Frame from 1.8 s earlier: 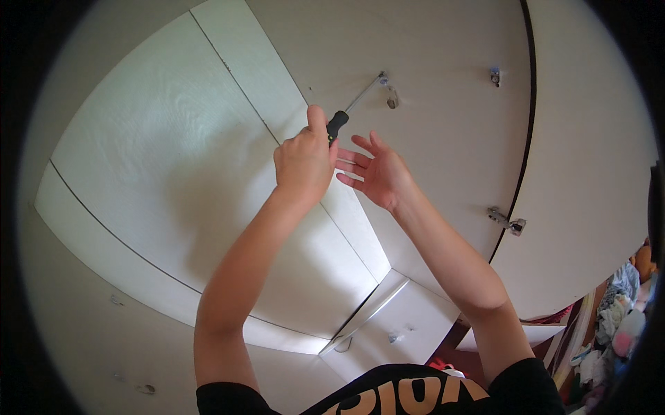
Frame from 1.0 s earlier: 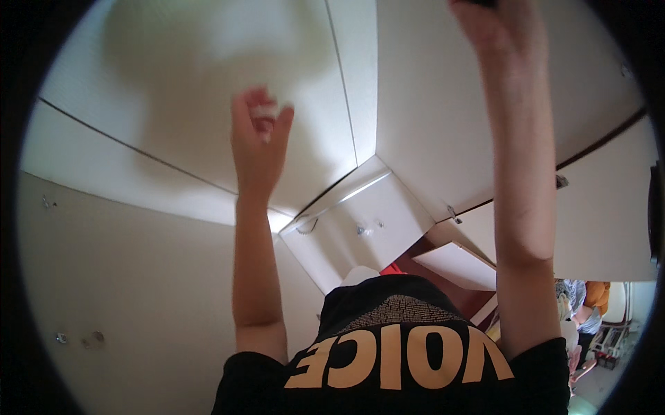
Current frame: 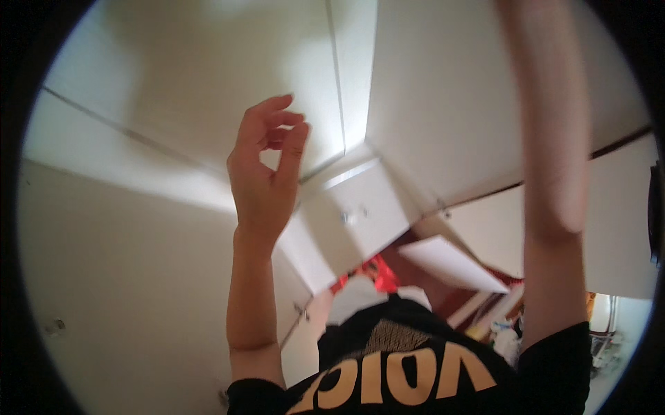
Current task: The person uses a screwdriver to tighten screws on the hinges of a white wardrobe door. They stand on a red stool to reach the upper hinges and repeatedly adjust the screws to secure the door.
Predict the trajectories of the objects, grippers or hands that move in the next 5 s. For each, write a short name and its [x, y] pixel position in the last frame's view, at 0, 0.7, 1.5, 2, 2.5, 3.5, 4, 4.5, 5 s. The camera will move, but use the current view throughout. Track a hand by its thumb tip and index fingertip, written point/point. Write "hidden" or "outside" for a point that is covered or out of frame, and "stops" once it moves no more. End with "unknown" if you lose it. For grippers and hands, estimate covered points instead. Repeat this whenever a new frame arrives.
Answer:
black and yellow screwdriver: hidden outside outside hidden hidden hidden outside [580, 133] [568, 228]
left hand: [306, 131]/[293, 109] outside [410, 29]/[402, 19] unknown

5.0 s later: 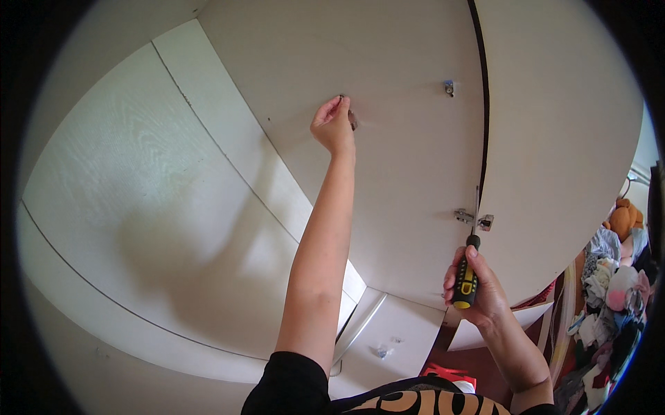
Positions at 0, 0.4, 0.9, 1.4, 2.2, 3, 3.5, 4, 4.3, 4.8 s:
black and yellow screwdriver: [468, 270] [489, 277] [536, 307] [530, 259] [537, 236] [477, 304] [508, 341] [567, 343] [560, 339] [521, 323]
left hand: [345, 99]/[340, 100] [345, 100]/[336, 99] [364, 231]/[355, 219] outside outside outside outside outside outside outside
right hand: [470, 246]/[455, 263] [496, 253]/[481, 269] [518, 308]/[525, 301] [516, 262]/[517, 253] [525, 238]/[525, 230] [467, 310]/[466, 308] [500, 346]/[502, 342] [560, 345]/[560, 343] [555, 342]/[554, 340] [519, 328]/[520, 325]

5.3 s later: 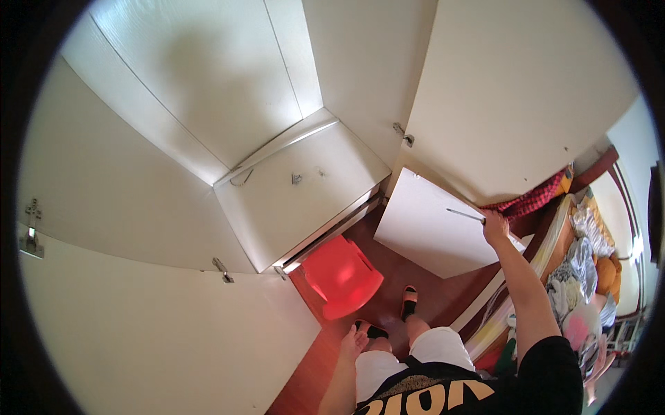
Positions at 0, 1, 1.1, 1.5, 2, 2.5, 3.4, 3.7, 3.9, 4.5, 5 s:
black and yellow screwdriver: [481, 220] [488, 239] [493, 239] [502, 236] [505, 233] [508, 233] [439, 202] [374, 116] [310, 70] outside hidden
small red plastic chair: [341, 276] [348, 275] [351, 271] [335, 272] [315, 284] [328, 259] stops
left hand: [352, 326]/[358, 327] [350, 297]/[345, 296] [348, 293]/[342, 291] [321, 293]/[317, 292] [291, 306]/[284, 309] [322, 329]/[317, 325] [273, 267]/[271, 262] [209, 129]/[209, 126] [170, 46]/[170, 40] unknown
right hand: [486, 220]/[487, 216] [486, 244]/[493, 237] [490, 245]/[495, 237] [499, 243]/[503, 231] [500, 236]/[505, 229] [502, 232]/[509, 229] [427, 199]/[429, 191] [362, 109]/[359, 104] [302, 53]/[299, 66] outside unknown

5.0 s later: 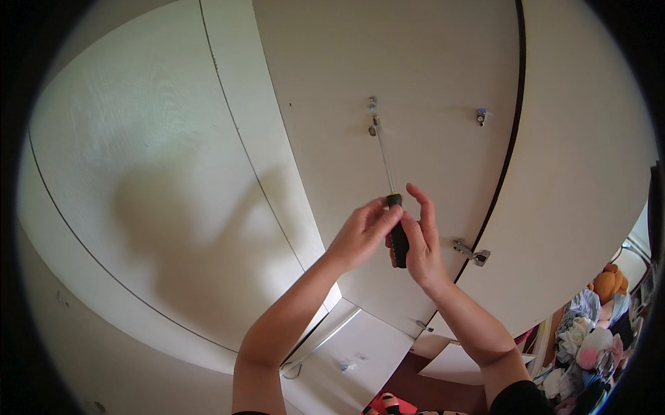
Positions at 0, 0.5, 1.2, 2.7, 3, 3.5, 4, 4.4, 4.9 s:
black and yellow screwdriver: [398, 223] [374, 177] [365, 199] [350, 168] [332, 157] [349, 144] [329, 157] [310, 127] [317, 133]
left hand: [395, 206]/[402, 201] [384, 173]/[387, 181] [155, 202]/[141, 181] [152, 200]/[139, 181] [151, 202]/[139, 182] [149, 203]/[138, 184] [324, 174]/[321, 162] [315, 125]/[321, 130] [325, 133]/[320, 139]
right hand: [410, 211]/[411, 186] [381, 182]/[382, 166] [365, 181]/[365, 188] [348, 149]/[348, 159] [340, 138]/[329, 148] [351, 126]/[347, 134] [340, 132]/[334, 141] [346, 141]/[346, 152] [451, 180]/[451, 159]

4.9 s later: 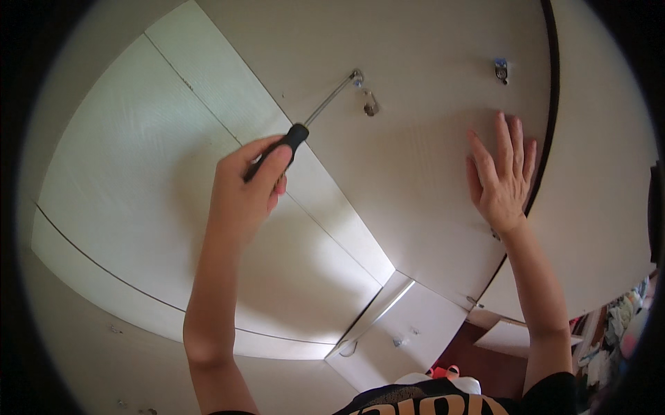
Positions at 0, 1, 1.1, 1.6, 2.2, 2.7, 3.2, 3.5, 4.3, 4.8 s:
black and yellow screwdriver: [283, 146] [288, 156] [290, 161] [307, 140] [310, 167] [307, 149] [297, 149] [305, 130] [315, 141] [319, 144]
left hand: [289, 147]/[292, 149] [296, 164]/[277, 148] [269, 145]/[294, 174] [311, 143]/[287, 144] [305, 150]/[319, 159] [313, 172]/[295, 147] [307, 156]/[282, 144] [295, 160]/[284, 126] [323, 159]/[286, 133] [327, 159]/[300, 146]
right hand: [478, 158]/[473, 133] [320, 98]/[301, 107] [324, 93]/[306, 102] [326, 92]/[311, 99] [333, 106]/[319, 107] [325, 113]/[305, 116] [325, 103]/[308, 106] [324, 100]/[307, 103] [332, 101]/[321, 99] [334, 108]/[323, 103]

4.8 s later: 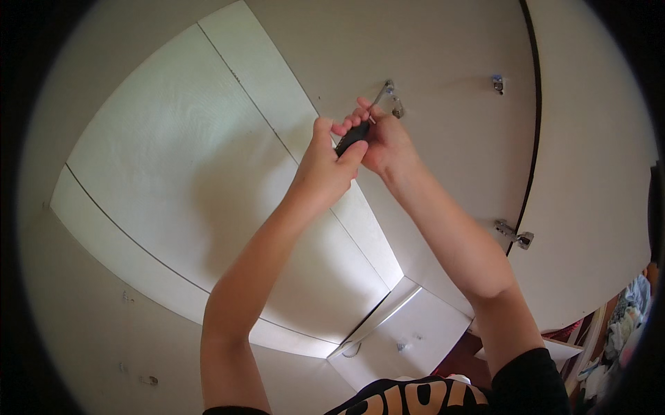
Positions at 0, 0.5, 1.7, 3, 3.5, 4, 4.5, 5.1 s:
black and yellow screwdriver: [353, 137] [342, 155] [356, 122] [349, 133] [336, 127] [337, 138] [354, 113] [340, 129]
left hand: [362, 146]/[340, 135] [344, 143]/[341, 145] [342, 154]/[343, 129] [351, 147]/[336, 125] [338, 133]/[327, 127] [342, 144]/[325, 139] [342, 133]/[340, 106] [345, 141]/[333, 131]
right hand: [366, 111]/[356, 106] [364, 111]/[357, 105] [368, 103]/[358, 105] [371, 104]/[347, 119] [352, 105]/[335, 113] [338, 122]/[328, 135] [373, 125]/[347, 143] [349, 114]/[334, 132]

